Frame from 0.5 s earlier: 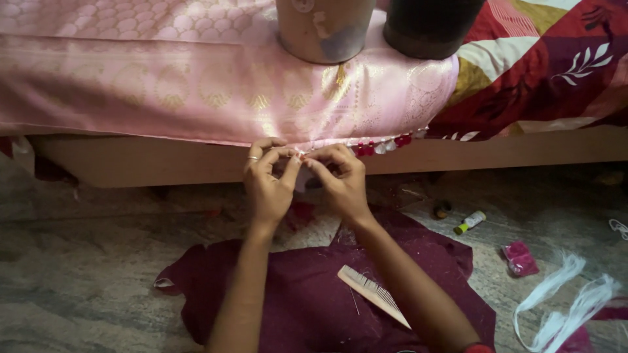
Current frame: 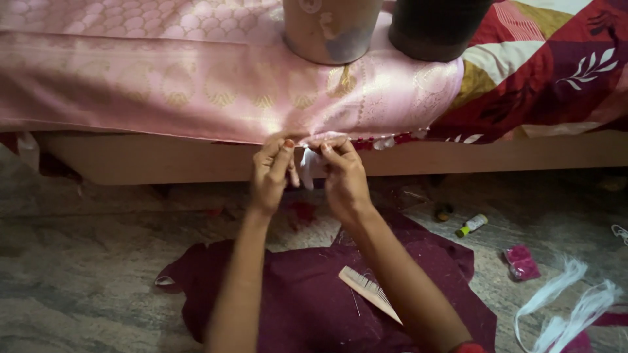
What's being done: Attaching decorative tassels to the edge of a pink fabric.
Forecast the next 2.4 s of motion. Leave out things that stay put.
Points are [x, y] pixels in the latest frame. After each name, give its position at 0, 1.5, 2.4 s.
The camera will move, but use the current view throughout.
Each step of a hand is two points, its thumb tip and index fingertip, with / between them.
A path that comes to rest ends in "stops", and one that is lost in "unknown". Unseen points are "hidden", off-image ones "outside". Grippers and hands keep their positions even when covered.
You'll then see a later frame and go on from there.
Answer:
white thread tassel: [310, 167] [299, 169] [294, 165]
left hand: [289, 143]/[299, 145] [288, 152]/[286, 152] [289, 159]/[296, 162]

